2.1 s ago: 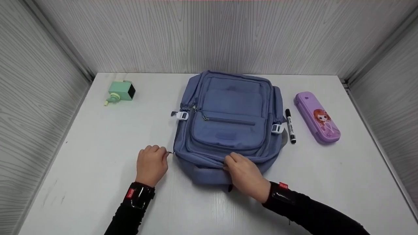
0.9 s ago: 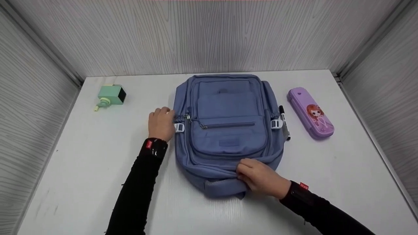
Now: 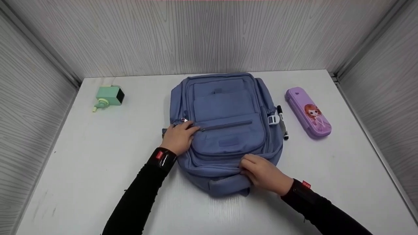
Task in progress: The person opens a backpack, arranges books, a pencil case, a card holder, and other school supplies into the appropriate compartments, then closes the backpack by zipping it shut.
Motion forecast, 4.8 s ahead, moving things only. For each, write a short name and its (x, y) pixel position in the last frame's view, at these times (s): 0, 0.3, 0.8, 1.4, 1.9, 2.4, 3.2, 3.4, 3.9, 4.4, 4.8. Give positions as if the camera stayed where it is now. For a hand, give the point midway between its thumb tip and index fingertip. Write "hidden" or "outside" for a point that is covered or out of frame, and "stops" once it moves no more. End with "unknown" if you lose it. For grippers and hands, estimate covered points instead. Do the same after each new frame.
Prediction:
blue backpack: (226, 131) (220, 129) (209, 121) (202, 116) stops
left hand: (194, 128) (194, 134) (200, 141) (203, 144) (171, 131) (170, 132) (171, 132) (174, 134) stops
right hand: (238, 167) (247, 155) (256, 128) (257, 110) (224, 128) (181, 146) (184, 146) (191, 144) (217, 149) (250, 144) (265, 128)

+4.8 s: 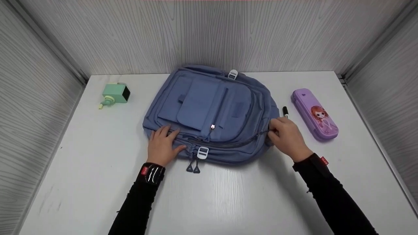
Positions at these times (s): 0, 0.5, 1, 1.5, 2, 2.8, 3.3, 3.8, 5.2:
blue backpack: (210, 114) (209, 115) (210, 115) (210, 115) (209, 117) (213, 125) stops
left hand: (180, 135) (202, 134) (248, 146) (243, 149) (236, 155) (203, 166) (190, 159) (228, 149) (210, 162)
right hand: (271, 129) (270, 133) (264, 136) (265, 135) (267, 133) (280, 127) (274, 129) (271, 133) (261, 100)

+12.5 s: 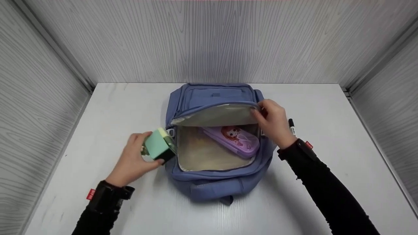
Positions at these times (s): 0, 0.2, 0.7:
green crank pencil sharpener: (159, 146) (190, 155) (207, 147)
left hand: (155, 142) (185, 151) (203, 144)

